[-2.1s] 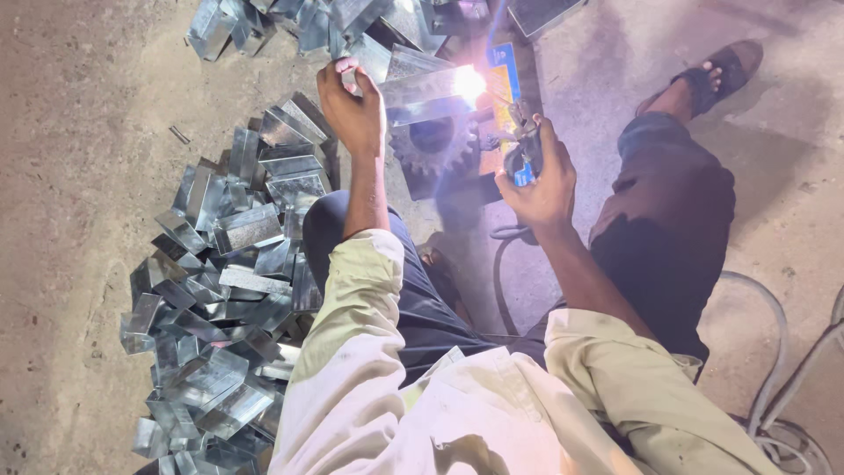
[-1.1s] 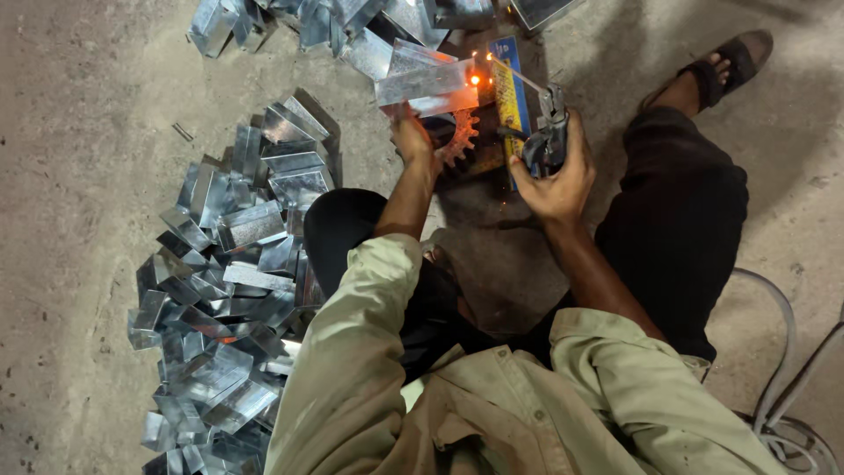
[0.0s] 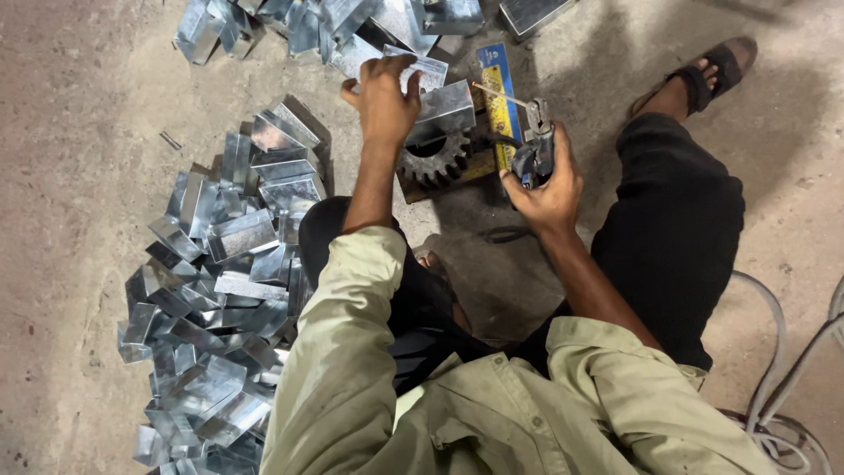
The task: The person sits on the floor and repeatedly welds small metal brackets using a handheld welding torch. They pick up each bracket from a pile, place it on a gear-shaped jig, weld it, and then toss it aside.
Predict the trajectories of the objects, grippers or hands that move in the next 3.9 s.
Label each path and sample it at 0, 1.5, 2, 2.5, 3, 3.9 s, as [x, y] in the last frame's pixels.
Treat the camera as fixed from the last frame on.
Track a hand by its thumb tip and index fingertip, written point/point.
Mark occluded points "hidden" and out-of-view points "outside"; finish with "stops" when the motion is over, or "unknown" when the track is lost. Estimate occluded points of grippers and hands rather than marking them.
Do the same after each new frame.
welding electrode holder with rod: [535, 148] [530, 139] [550, 138] [553, 158] [545, 151] [566, 154]
left hand: [417, 77]/[412, 61] [381, 89]/[375, 76] [394, 90]/[373, 65] [343, 15]/[341, 5] [325, 278]/[283, 268] [333, 287]/[333, 286]
right hand: [505, 170]/[554, 118] [499, 166]/[534, 118] [514, 162]/[568, 114] [517, 172]/[567, 131] [514, 169]/[552, 127] [543, 175]/[572, 131]

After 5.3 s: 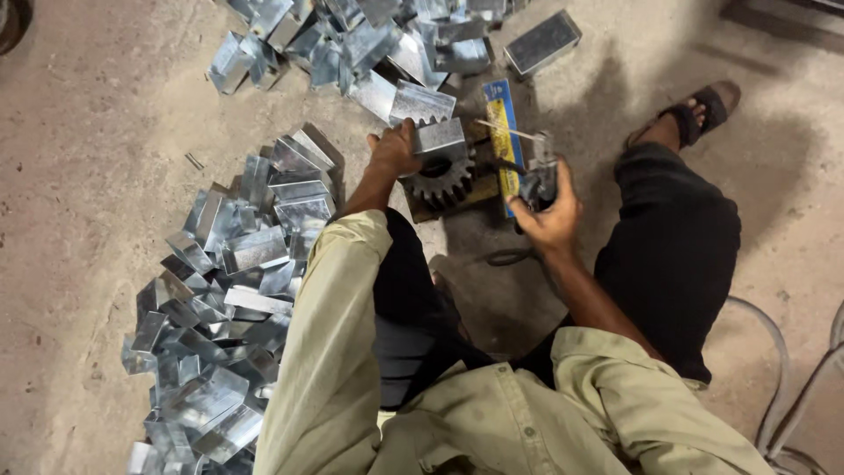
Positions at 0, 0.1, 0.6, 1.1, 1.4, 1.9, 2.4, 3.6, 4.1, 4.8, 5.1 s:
welding electrode holder with rod: [539, 178] [531, 175] [521, 172] [521, 174] [520, 171] [524, 166] [543, 159] [532, 181] [528, 185] [538, 177] [539, 176]
left hand: [418, 164]/[409, 124] [417, 162]/[409, 121] [401, 135]/[398, 102] [388, 122]/[385, 103] [377, 117]/[374, 101] [373, 115]/[369, 99] [382, 112]/[372, 93] [435, 133]/[434, 146] [325, 136]/[336, 137] stops
right hand: [513, 197]/[551, 155] [505, 196]/[544, 152] [496, 190]/[536, 145] [494, 191]/[531, 147] [494, 192]/[530, 148] [494, 192]/[526, 144] [512, 182]/[549, 140] [511, 202]/[548, 156] [512, 203]/[544, 155] [516, 201]/[554, 151] [517, 198]/[556, 150]

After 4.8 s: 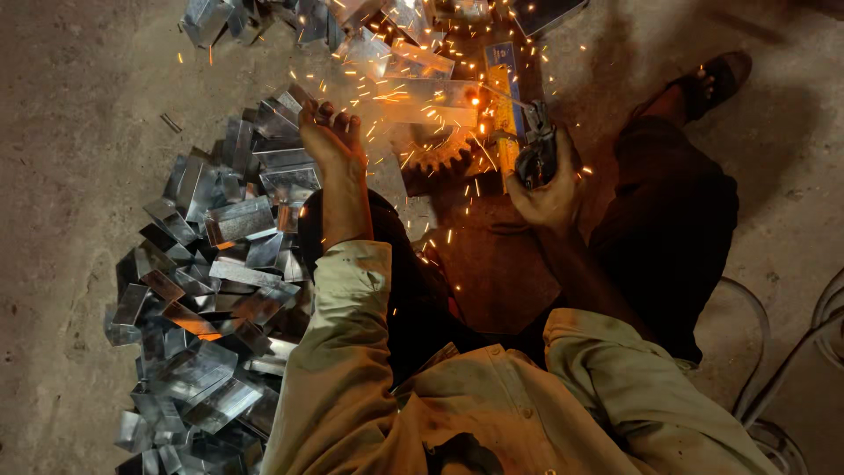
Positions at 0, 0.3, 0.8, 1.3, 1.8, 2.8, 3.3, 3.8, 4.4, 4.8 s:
welding electrode holder with rod: [537, 148] [537, 147] [532, 151] [538, 147] [531, 151] [534, 150] [531, 150] [544, 147] [560, 143] [563, 146]
left hand: [305, 101]/[315, 105] [309, 100]/[321, 102] [308, 100]/[321, 100] [312, 99]/[322, 101] [314, 100]/[324, 99] [318, 98]/[327, 99] [319, 99]/[330, 99] [326, 99]/[334, 104] [417, 105]/[423, 85] [439, 116]/[433, 112]
right hand: [512, 173]/[554, 119] [513, 169]/[557, 118] [512, 171]/[549, 120] [513, 171]/[547, 122] [510, 173]/[549, 122] [510, 171]/[554, 121] [510, 172]/[550, 124] [510, 169]/[550, 122] [526, 168]/[574, 121] [530, 168]/[580, 121]

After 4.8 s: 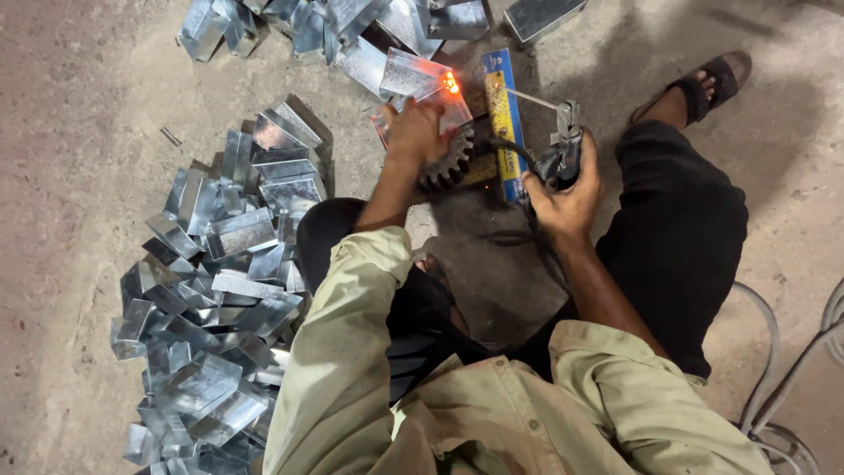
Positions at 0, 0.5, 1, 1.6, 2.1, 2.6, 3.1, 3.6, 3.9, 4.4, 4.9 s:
welding electrode holder with rod: [562, 150] [551, 151] [532, 150] [536, 150] [531, 150] [531, 149] [534, 149] [533, 146] [537, 146] stops
galvanized metal bracket: [425, 116] [426, 111] [431, 111] [436, 115] [436, 115] [436, 115] [436, 115] [436, 115] [437, 115] [438, 115] [444, 116]
left hand: [439, 122]/[432, 118] [406, 105]/[421, 94] [407, 122]/[429, 94] [394, 104]/[381, 73] [393, 98]/[383, 73] [394, 98]/[386, 76] [395, 97]/[387, 74] [393, 94]/[386, 67] [379, 89]/[365, 60] [418, 102]/[405, 59] [412, 98]/[399, 57]
right hand: [529, 173]/[578, 125] [521, 174]/[569, 125] [503, 173]/[548, 125] [504, 168]/[550, 124] [500, 172]/[546, 126] [502, 173]/[546, 126] [503, 171]/[539, 129] [502, 173]/[548, 127] [506, 169]/[547, 122] [511, 170]/[561, 124] [509, 173]/[557, 128]

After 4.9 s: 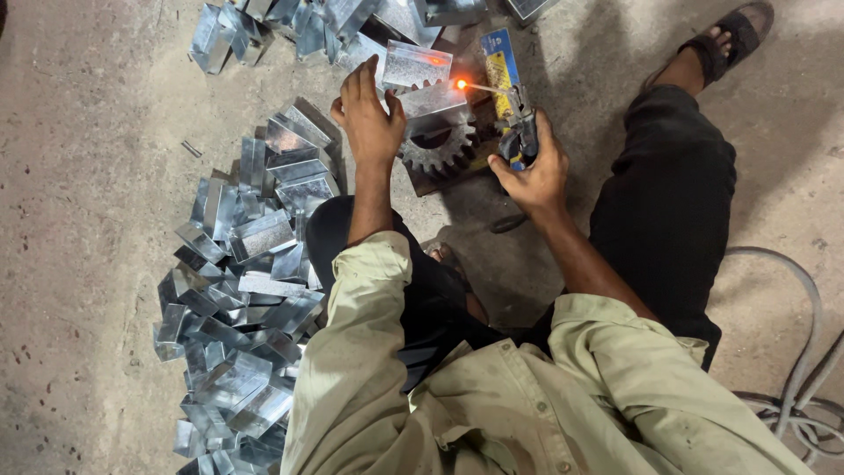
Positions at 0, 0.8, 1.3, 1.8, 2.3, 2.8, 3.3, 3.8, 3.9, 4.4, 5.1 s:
welding electrode holder with rod: [521, 131] [530, 126] [527, 127] [515, 131] [508, 134] [507, 128] [507, 130] [510, 131] [507, 132] [511, 127] [548, 122]
galvanized metal bracket: [425, 107] [425, 107] [417, 107] [414, 98] [407, 100] stops
left hand: [390, 94]/[371, 55] [379, 97]/[352, 52] [421, 121]/[407, 90] [409, 100]/[407, 100] [394, 99]/[406, 112] [330, 105]/[346, 114] [335, 104]/[354, 112] [344, 102]/[357, 110] [343, 103]/[359, 111] [347, 102]/[361, 115] [405, 96]/[417, 104]
right hand: [491, 157]/[534, 105] [500, 150]/[537, 101] [497, 150]/[539, 100] [490, 155]/[526, 103] [486, 158]/[519, 102] [487, 151]/[522, 96] [488, 154]/[518, 98] [489, 153]/[521, 98] [489, 154]/[522, 99] [489, 155]/[515, 96] [513, 144]/[555, 97]

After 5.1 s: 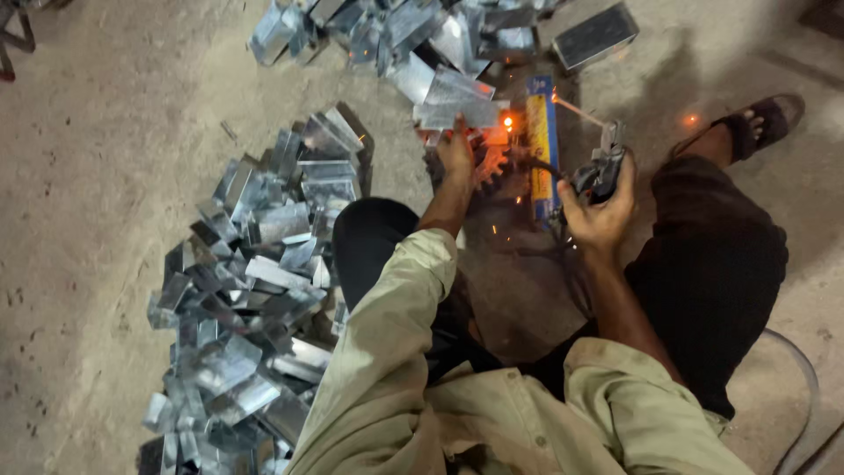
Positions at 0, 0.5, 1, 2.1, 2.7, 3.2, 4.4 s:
welding electrode holder with rod: [600, 169] [603, 168] [576, 175] [576, 177] [561, 173] [555, 169] [548, 162]
galvanized metal bracket: hidden hidden [326, 271] [549, 66] stops
galvanized metal bracket: hidden hidden hidden [344, 315] [307, 105] [457, 124] [466, 127]
left hand: [457, 115]/[465, 124] [409, 21]/[406, 21] [344, 273]/[313, 262] [352, 290]/[337, 290] [301, 148]/[296, 135] [455, 150]/[454, 107] [425, 106]/[419, 87]
right hand: [561, 183]/[612, 146] [569, 183]/[615, 148] [545, 190]/[576, 159] [546, 184]/[584, 149] [536, 176]/[565, 158] [524, 181]/[561, 151] [520, 177]/[565, 140]

